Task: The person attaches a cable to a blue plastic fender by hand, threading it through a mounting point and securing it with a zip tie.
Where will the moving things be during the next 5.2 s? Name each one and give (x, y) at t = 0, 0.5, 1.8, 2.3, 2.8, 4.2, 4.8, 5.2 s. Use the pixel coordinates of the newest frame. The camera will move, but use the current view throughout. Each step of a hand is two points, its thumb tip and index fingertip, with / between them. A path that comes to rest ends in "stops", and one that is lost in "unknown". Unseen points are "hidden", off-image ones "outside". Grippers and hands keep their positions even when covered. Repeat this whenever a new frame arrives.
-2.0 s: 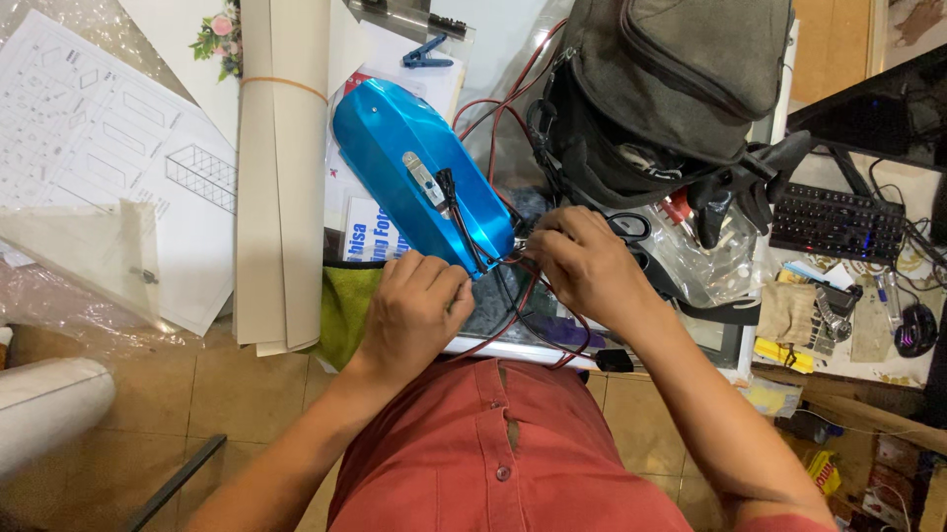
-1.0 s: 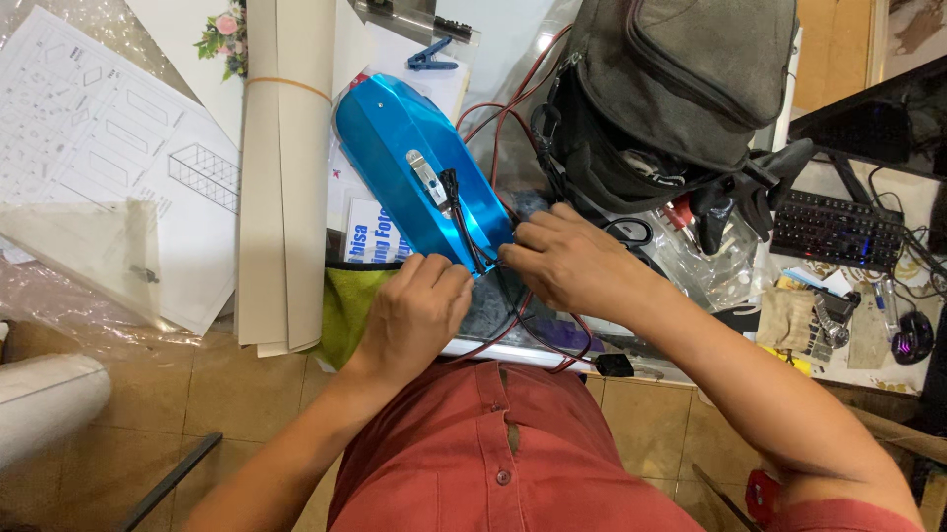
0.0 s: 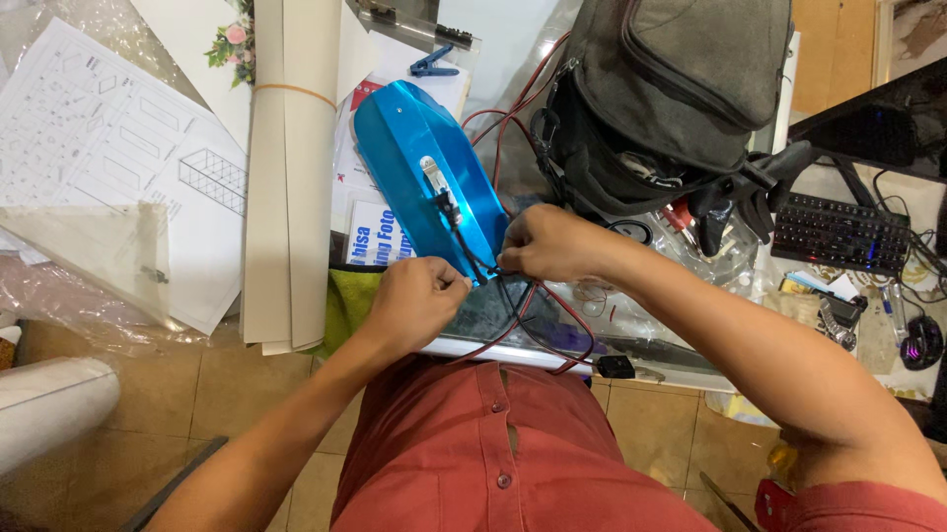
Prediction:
red and black cable: (512, 276) (512, 274) (512, 263) (514, 257) stops
left hand: (468, 280)/(456, 286) (469, 311)/(472, 291) (486, 277)/(492, 255) (487, 278)/(492, 258) (507, 271)/(499, 269) (507, 261)/(510, 250) stops
right hand: (503, 264)/(513, 266) (516, 276)/(507, 264) (523, 273)/(518, 257) (526, 260)/(523, 246) (524, 261)/(523, 247) (531, 252)/(524, 237) (532, 251)/(526, 236) (524, 257)/(519, 242)

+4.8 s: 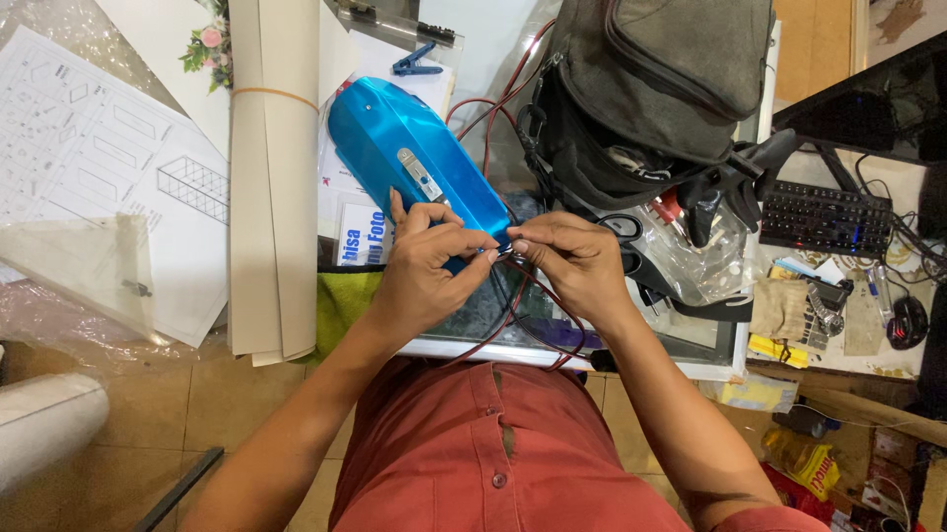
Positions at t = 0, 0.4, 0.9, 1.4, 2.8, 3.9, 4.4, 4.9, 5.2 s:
red and black cable: (507, 257) (506, 258) (504, 259) (505, 259) (516, 263) stops
thin black zip tie: hidden hidden hidden (510, 265) (502, 285) (504, 286) (510, 288) (523, 286) (532, 284)
left hand: (490, 258)/(494, 248) (494, 259)/(498, 246) (455, 272)/(481, 243) (456, 254)/(470, 238) (491, 275)/(480, 246) (468, 231)/(457, 212) (502, 299)/(497, 266) (514, 303)/(514, 298) (502, 285)/(505, 280)
right hand: (517, 247)/(511, 232) (510, 254)/(504, 238) (515, 259)/(513, 245) (526, 279)/(527, 270) (509, 309)/(516, 307) (525, 306)/(526, 304) (525, 303)/(528, 301) (530, 299)/(532, 301) (544, 301)/(548, 301)

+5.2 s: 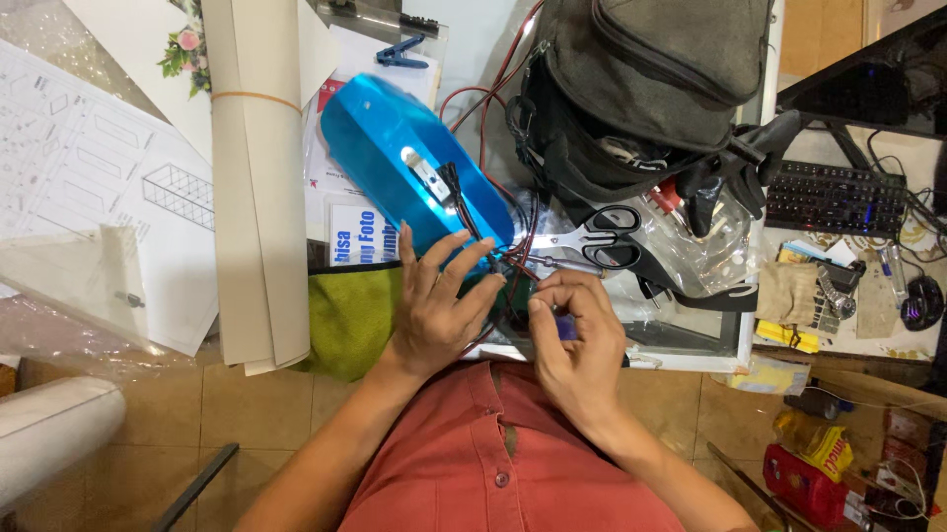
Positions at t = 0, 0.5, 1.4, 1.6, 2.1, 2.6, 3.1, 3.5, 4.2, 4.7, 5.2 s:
blue plastic fender: (416, 167) (414, 183) (410, 181) (407, 179) (403, 187) (406, 192) (404, 181) stops
left hand: (496, 285)/(498, 280) (490, 284)/(493, 274) (471, 257)/(485, 247) (469, 254)/(483, 244) (428, 237)/(458, 195) (432, 226)/(440, 219) (471, 259)/(488, 247) (483, 269)/(490, 263) (476, 259)/(495, 245) stops
right hand: (538, 300)/(543, 300) (503, 307)/(519, 292) (555, 278)/(545, 270) (547, 280)/(530, 264) (540, 290)/(522, 275) (536, 282)/(520, 270) (532, 284)/(526, 268) (540, 294)/(531, 275) (520, 281)/(531, 267) (522, 279)/(532, 265) (527, 286)/(519, 257)

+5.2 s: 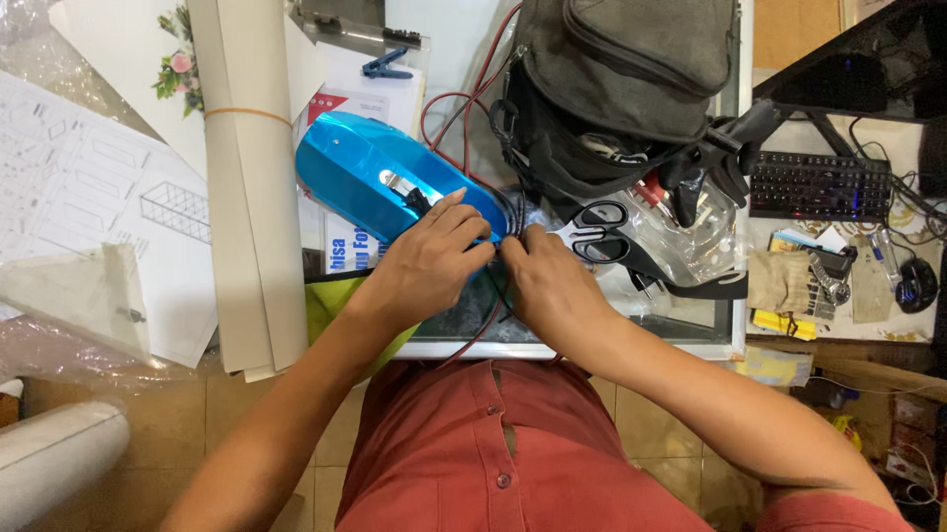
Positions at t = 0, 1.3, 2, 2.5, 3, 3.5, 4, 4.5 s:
left hand: (466, 262)/(486, 250) (467, 255)/(482, 245) (465, 256)/(482, 243) (464, 256)/(481, 247) (468, 256)/(482, 247) (468, 256)/(479, 247) (476, 270)/(480, 246) (493, 269)/(487, 267)
right hand: (523, 285)/(514, 257) (524, 286)/(516, 272) (508, 273)/(515, 264) (506, 271)/(511, 258) (504, 271)/(510, 258) (501, 270)/(509, 263) (507, 277)/(516, 271) (504, 283)/(509, 282)

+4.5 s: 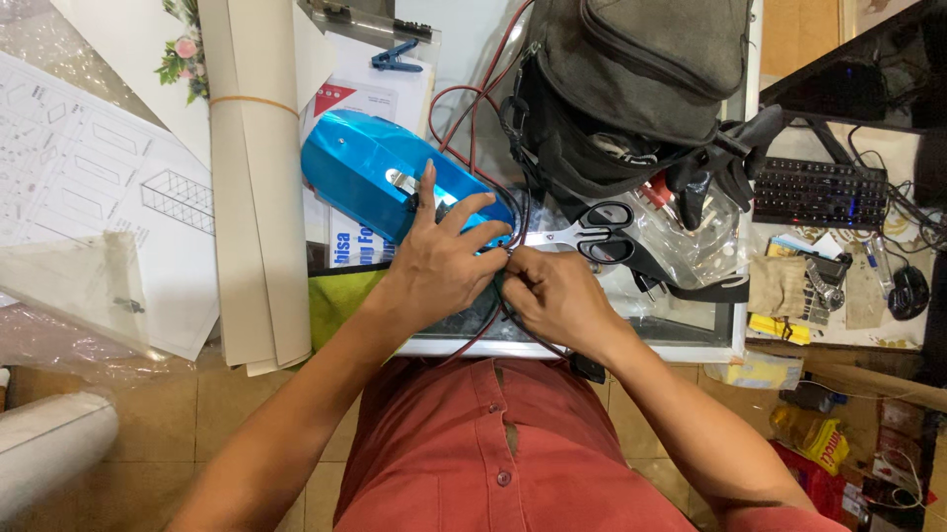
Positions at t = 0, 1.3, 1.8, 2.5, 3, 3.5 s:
thin black zip tie: hidden hidden (573, 282) (573, 282) (516, 271) (546, 254)
left hand: (500, 264)/(493, 262) (492, 270)/(495, 265) (408, 239)/(401, 182) (458, 271)/(444, 280) (501, 276)/(503, 242) (493, 279)/(489, 266)
right hand: (510, 278)/(516, 277) (505, 287)/(518, 288) (646, 283)/(638, 269) (610, 313)/(610, 296) (517, 282)/(517, 268) (515, 269)/(509, 269)

